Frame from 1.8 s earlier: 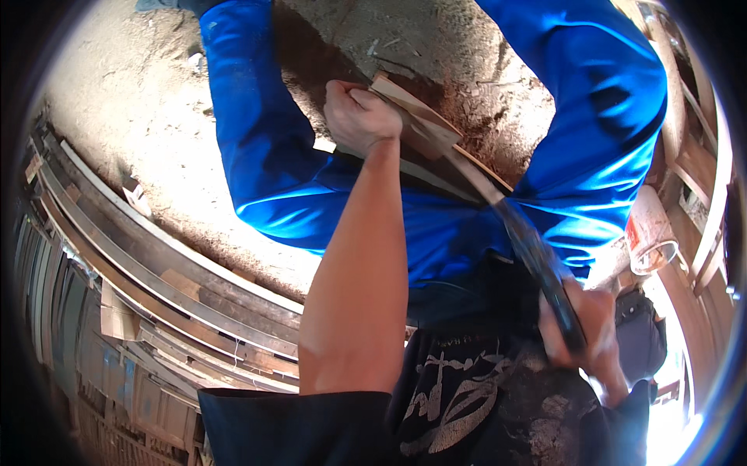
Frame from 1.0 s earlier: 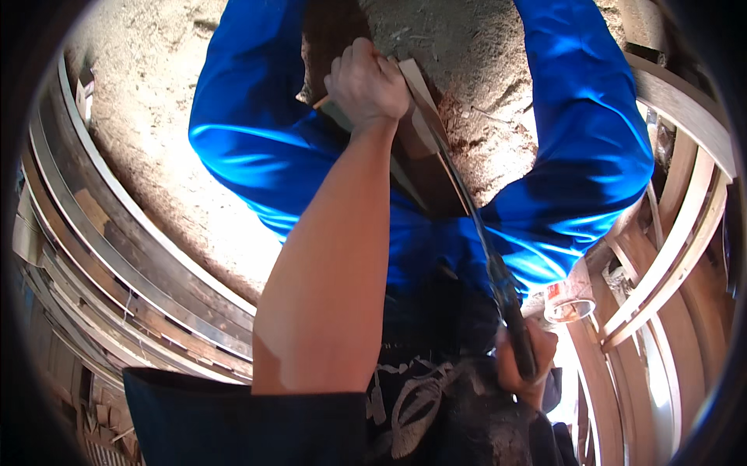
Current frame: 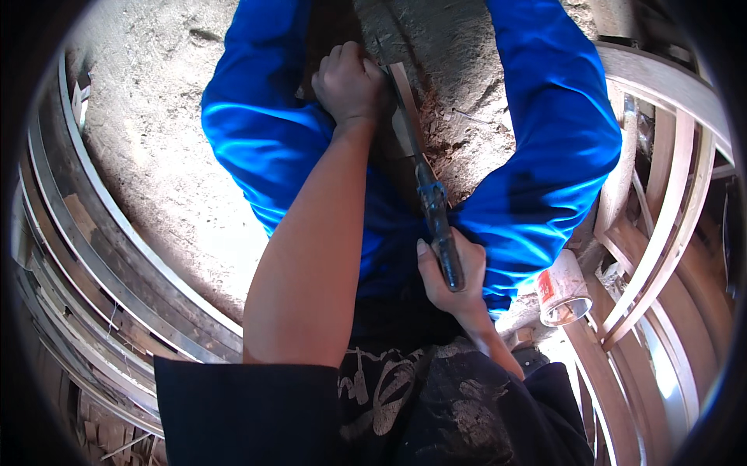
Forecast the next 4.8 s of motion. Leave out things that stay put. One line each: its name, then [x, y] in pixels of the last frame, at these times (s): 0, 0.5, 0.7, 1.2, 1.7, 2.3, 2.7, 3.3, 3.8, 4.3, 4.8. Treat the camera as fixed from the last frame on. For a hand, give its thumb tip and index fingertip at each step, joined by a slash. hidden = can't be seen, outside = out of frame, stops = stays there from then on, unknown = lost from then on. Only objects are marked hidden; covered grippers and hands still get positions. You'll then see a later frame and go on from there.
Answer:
hand saw with dark handle: [420, 161] [399, 146] [404, 132] [387, 102] [393, 78] [477, 143] [421, 20] outside outside [457, 36] [426, 44]
small wooden board with saw cuts: [399, 111] [384, 90] [383, 85] [372, 57] [376, 52] [346, 73] [390, 2] [359, 196] [387, 204] [385, 144] [387, 110]
left hand: [363, 60]/[360, 59] [350, 48]/[349, 49] [346, 43]/[345, 46] outside/[335, 1] outside [357, 49]/[344, 35] outside [193, 112]/[295, 69] [288, 108]/[341, 125] [291, 68]/[336, 89] [334, 51]/[353, 75]
right hand: [422, 245]/[435, 254] [401, 220]/[419, 229] [406, 218]/[424, 229] [417, 227]/[432, 228] [421, 222]/[432, 222] [530, 331]/[527, 321] [452, 278]/[468, 282] [478, 184]/[504, 150] [409, 235]/[431, 156] [418, 172]/[437, 132] [406, 115]/[420, 101]

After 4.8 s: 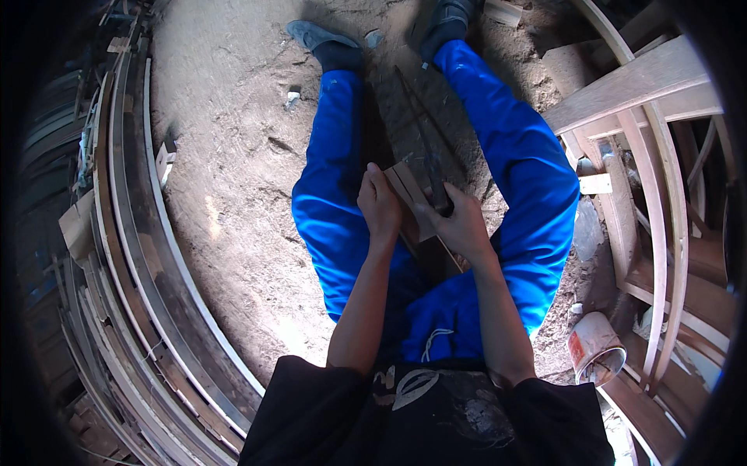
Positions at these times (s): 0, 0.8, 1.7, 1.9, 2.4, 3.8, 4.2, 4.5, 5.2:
hand saw with dark handle: [427, 154] [436, 155] [418, 214] [427, 223] [425, 221] [458, 258] [438, 235] [433, 231] [434, 230]
left hand: [372, 164]/[387, 181] [379, 165]/[379, 169] [379, 161]/[386, 175] [378, 163]/[384, 176] [375, 163]/[382, 175] [372, 159]/[376, 172] stops
right hand: [420, 204]/[429, 194] [440, 202]/[443, 195] [442, 276]/[457, 279] [448, 292]/[462, 291] [449, 292]/[460, 290] [494, 331]/[496, 325] [470, 309]/[475, 305] [476, 318]/[477, 307] [471, 316]/[473, 311]

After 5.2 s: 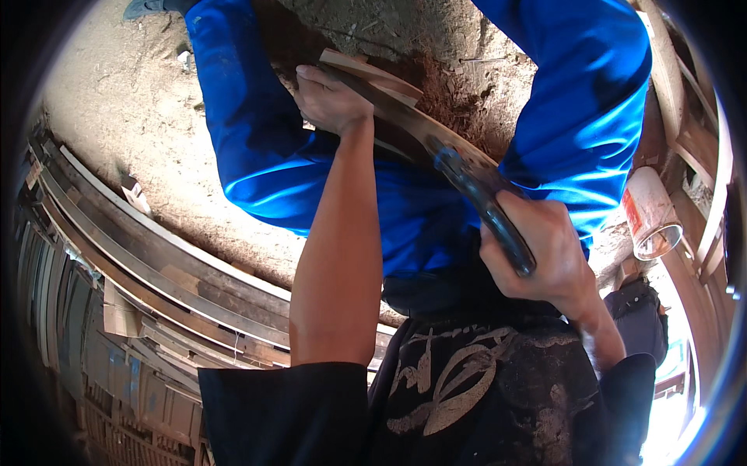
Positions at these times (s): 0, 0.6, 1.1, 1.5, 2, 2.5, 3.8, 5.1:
hand saw with dark handle: [427, 135] [486, 181] [443, 145] [458, 158] [509, 208] [486, 174] [510, 202] [595, 273]
left hand: [302, 68]/[318, 74] [300, 66]/[322, 76] [302, 66]/[326, 76] [298, 65]/[323, 74] [292, 73]/[314, 79] [301, 67]/[321, 76] [300, 65]/[320, 72] [284, 72]/[307, 77]
right hand: [514, 255]/[515, 247] [552, 308]/[557, 305] [521, 271]/[524, 262] [528, 277]/[530, 263] [567, 297]/[556, 292] [545, 282]/[540, 263] [557, 295]/[552, 282] [598, 345]/[601, 332]

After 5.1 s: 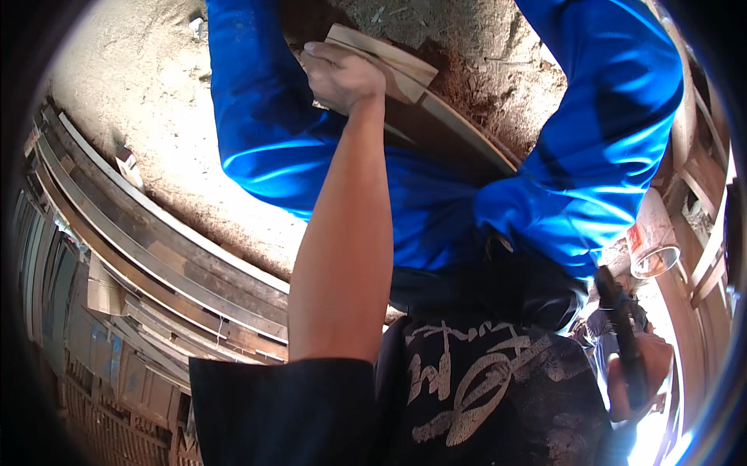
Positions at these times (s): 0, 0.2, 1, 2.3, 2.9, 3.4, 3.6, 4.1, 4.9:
hand saw with dark handle: [605, 283] [509, 174] [554, 45] [442, 4] outside [428, 7] [446, 5] [442, 13] [427, 4]
small wooden board with saw cuts: [386, 66] [383, 64] [402, 118] [467, 192] [455, 186] [458, 199] [459, 202] [431, 166] [418, 133]
left hand: [306, 43]/[328, 53] [308, 42]/[325, 53] [324, 60]/[350, 78] [409, 199]/[419, 150] [362, 126]/[416, 114] [366, 161]/[407, 139] [382, 179]/[416, 148] [317, 126]/[371, 111] [299, 101]/[380, 67]
right hand: [602, 354]/[606, 342] [583, 324]/[587, 309] [548, 177]/[558, 159] [478, 156]/[476, 128] [466, 139]/[456, 119] [468, 161]/[470, 133] [471, 166]/[476, 139] [434, 152]/[446, 110] [433, 123]/[447, 89]

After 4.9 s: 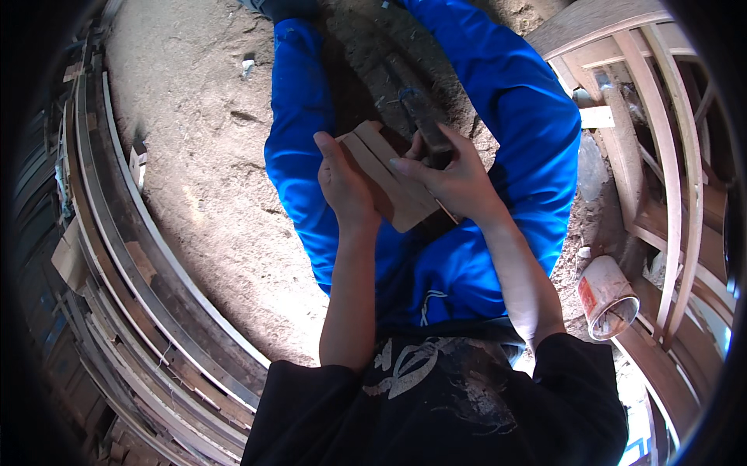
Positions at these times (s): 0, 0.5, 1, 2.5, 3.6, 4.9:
hand saw with dark handle: [405, 90] [409, 96] [413, 84] [402, 158] [395, 164] [392, 157]
small wooden board with saw cuts: [385, 177] [381, 165] [392, 156] [392, 144] [391, 145] [384, 153]
left hand: [314, 135]/[369, 130] [336, 143]/[359, 142] [361, 135]/[353, 131] [353, 119]/[361, 129] [358, 120]/[364, 127] [359, 131]/[354, 126]
right hand: [396, 168]/[410, 150] [400, 156]/[409, 144] [423, 159]/[418, 150] [433, 236]/[445, 235] [430, 251]/[448, 247] [429, 263]/[440, 249]

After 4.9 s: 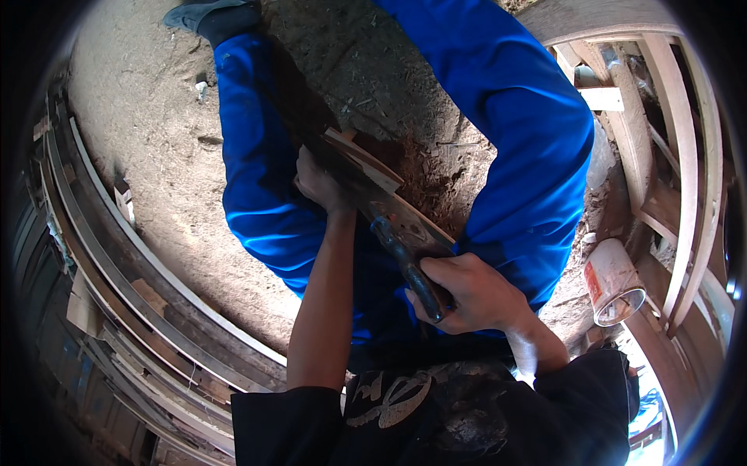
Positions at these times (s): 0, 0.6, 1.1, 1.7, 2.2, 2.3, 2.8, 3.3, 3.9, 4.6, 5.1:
hand saw with dark handle: [364, 192] [365, 189] [357, 182] [393, 211] [423, 238] [413, 235] [419, 233] [434, 255] [425, 250] [445, 258] [405, 214]
left hand: [330, 146]/[324, 139] [334, 144]/[323, 139] [330, 143]/[322, 142] [324, 139]/[331, 146] [320, 137]/[330, 146] [322, 135]/[331, 145] [314, 134]/[326, 143] [311, 133]/[323, 144] [303, 136]/[315, 148] [298, 139]/[311, 149] [303, 136]/[315, 148]
right hand: [416, 308]/[426, 293] [415, 292]/[431, 284] [405, 285]/[425, 279] [434, 306]/[460, 308] [463, 334]/[473, 323] [450, 321]/[460, 311] [461, 341]/[471, 335] [466, 360]/[477, 357] [460, 347]/[477, 344] [487, 349]/[498, 347] [457, 313]/[465, 315]

